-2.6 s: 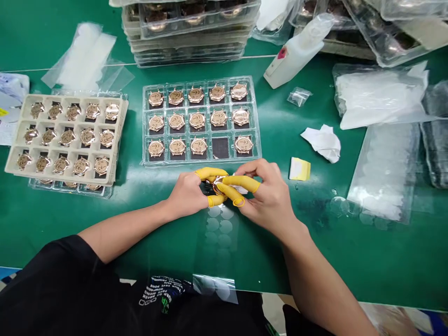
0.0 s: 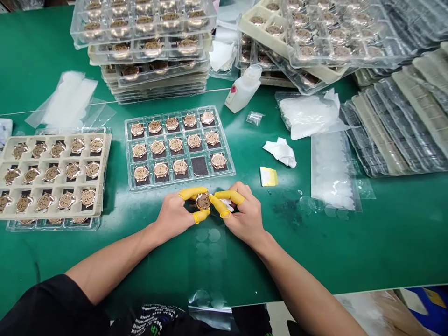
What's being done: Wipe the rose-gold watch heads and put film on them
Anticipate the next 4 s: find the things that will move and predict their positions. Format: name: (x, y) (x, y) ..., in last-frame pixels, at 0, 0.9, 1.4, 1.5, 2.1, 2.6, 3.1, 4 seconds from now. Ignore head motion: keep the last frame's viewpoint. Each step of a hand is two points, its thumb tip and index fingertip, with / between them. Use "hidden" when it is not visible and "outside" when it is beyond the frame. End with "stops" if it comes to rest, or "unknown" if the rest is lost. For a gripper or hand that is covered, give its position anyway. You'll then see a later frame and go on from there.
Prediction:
rose-gold watch head: (203, 201) (203, 197) (207, 206) (208, 206) (210, 209) (207, 203) stops
small white wiping cloth: (227, 204) (238, 191) (240, 188) (241, 187) (244, 183) stops
left hand: (205, 210)/(206, 191) (207, 209)/(205, 189) (209, 211)/(213, 199) (209, 211)/(212, 199) (210, 214)/(216, 202) (210, 212)/(210, 194) stops
right hand: (215, 195)/(215, 195) (224, 186)/(222, 183) (226, 199)/(231, 180) (226, 198)/(228, 187) (224, 201)/(222, 198) (232, 203)/(226, 205) (211, 204)/(212, 201) (209, 204)/(213, 203)

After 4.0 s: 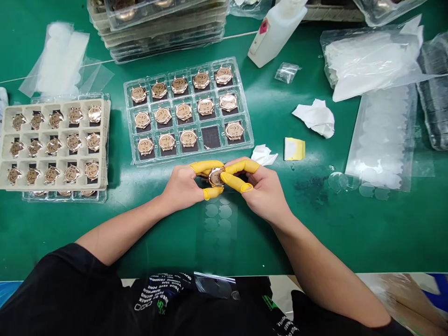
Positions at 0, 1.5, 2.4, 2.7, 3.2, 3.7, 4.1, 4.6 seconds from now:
rose-gold watch head: (217, 177) (217, 178) (217, 173) (216, 169) (214, 167) stops
small white wiping cloth: (263, 155) (263, 155) (265, 165) stops
yellow and white scraper card: (295, 149) (295, 149) (295, 149) (295, 149) (293, 148) (222, 165) (222, 165) (223, 169)
left hand: (220, 189)/(224, 168) (219, 189)/(224, 168) (221, 187)/(221, 164) (219, 184)/(219, 159) stops
right hand: (220, 178)/(223, 177) (221, 179)/(223, 177) (254, 167)/(252, 164) (287, 148)/(305, 134) (266, 158)/(285, 151) (229, 171)/(212, 175) (230, 168)/(220, 169) (241, 168)/(224, 174)

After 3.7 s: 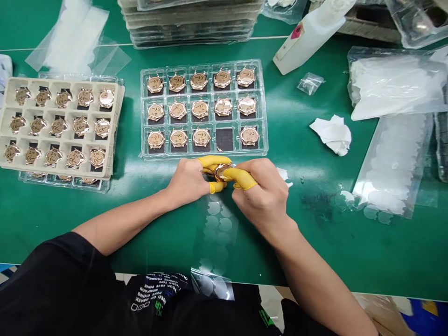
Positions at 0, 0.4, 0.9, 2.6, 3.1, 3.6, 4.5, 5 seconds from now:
rose-gold watch head: (222, 173) (223, 174) (222, 171) (224, 135) stops
rose-gold watch head: (202, 137) (202, 137) (202, 137) (202, 137) (202, 137) (201, 140) (227, 172) (223, 161)
small white wiping cloth: (283, 176) (283, 176) (283, 176) (283, 176) (283, 176) (283, 176) (272, 175) (360, 49)
yellow and white scraper card: (234, 169) (233, 169) (235, 173) hidden hidden (292, 150) stops
left hand: (223, 186)/(231, 165) (225, 187)/(231, 165) (226, 187)/(229, 164) (230, 187)/(231, 174) (233, 188)/(228, 184) (230, 186)/(229, 184) (226, 186)/(231, 165) (227, 179)/(226, 153)
right hand: (241, 176)/(223, 177) (242, 172)/(232, 173) (255, 174)/(238, 178) (225, 143)/(226, 140) (225, 167)/(221, 159) (210, 142)/(206, 134) (291, 175)/(277, 171) (340, 64)/(353, 51)

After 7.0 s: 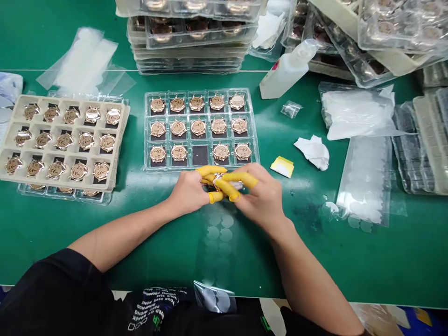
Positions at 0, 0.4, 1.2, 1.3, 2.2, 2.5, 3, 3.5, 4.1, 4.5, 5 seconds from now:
rose-gold watch head: (219, 181) (227, 187) (240, 201) (240, 203) (243, 209) (228, 185) (228, 186) (227, 186) (228, 185) (228, 185) (226, 187)
small white wiping cloth: (236, 187) (245, 182) (263, 172) stops
yellow and white scraper card: (282, 166) (282, 166) (282, 166) (282, 166) (282, 166) (282, 166) (282, 166) (282, 166) (282, 166) (289, 173) (237, 192)
clear sheet of round films: (218, 241) (218, 241) (228, 245) stops
left hand: (226, 196)/(227, 173) (229, 199)/(231, 179) (234, 207)/(244, 195) (235, 209)/(246, 197) (237, 217)/(252, 211) (230, 201)/(231, 179) (233, 200)/(232, 178) (231, 200)/(232, 178) stops
right hand: (230, 181)/(229, 181) (249, 185)/(244, 177) (245, 189)/(240, 177) (243, 191)/(239, 187) (250, 194)/(252, 195) (257, 185)/(257, 182) (234, 188)/(235, 186) (233, 187)/(233, 186) (276, 165)/(283, 155) (284, 176)/(285, 175) (236, 194)/(235, 191)

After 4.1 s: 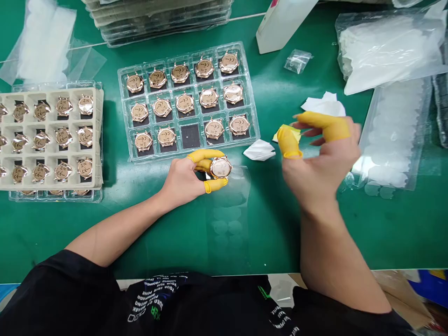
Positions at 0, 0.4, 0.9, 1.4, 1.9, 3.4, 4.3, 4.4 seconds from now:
rose-gold watch head: (221, 167) (220, 168) (219, 170) (220, 173) (221, 172) (190, 136) stops
rose-gold watch head: (167, 136) (167, 136) (167, 136) (167, 136) (167, 136) (224, 175) (215, 166) (216, 165)
small white wiping cloth: (260, 150) (260, 150) (260, 150) (260, 150) hidden hidden (239, 173) (247, 166)
yellow and white scraper card: (286, 136) (292, 144) (230, 175) (241, 174) hidden (286, 155) stops
right hand: (275, 137)/(283, 125) (286, 149)/(288, 148) (230, 176)/(229, 173) (227, 175)/(230, 173) (236, 166)/(242, 142) (221, 184)/(233, 153) (225, 168)/(221, 166) (223, 167)/(219, 165)

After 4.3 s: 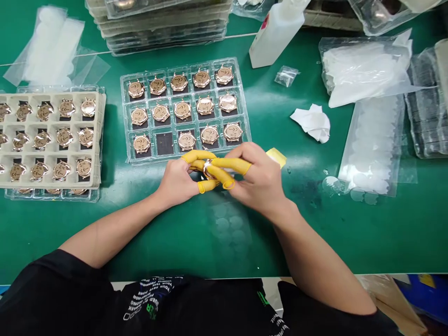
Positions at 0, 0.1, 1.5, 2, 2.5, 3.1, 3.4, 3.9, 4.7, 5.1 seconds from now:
rose-gold watch head: (210, 169) (211, 168) (218, 175) (214, 172) stops
small white wiping cloth: (231, 175) (238, 168) (251, 157) stops
yellow and white scraper card: (277, 157) (277, 157) (277, 157) (277, 157) (277, 157) (277, 157) (277, 157) (277, 159) (232, 175) (284, 158)
right hand: (219, 171)/(215, 169) (217, 169)/(214, 168) (244, 169)/(239, 172) (222, 173)/(224, 172) (219, 170)/(220, 172) (219, 170)/(220, 171) (226, 162)/(228, 164) (281, 174)/(288, 166) (222, 183)/(225, 177) (264, 161)/(275, 161)

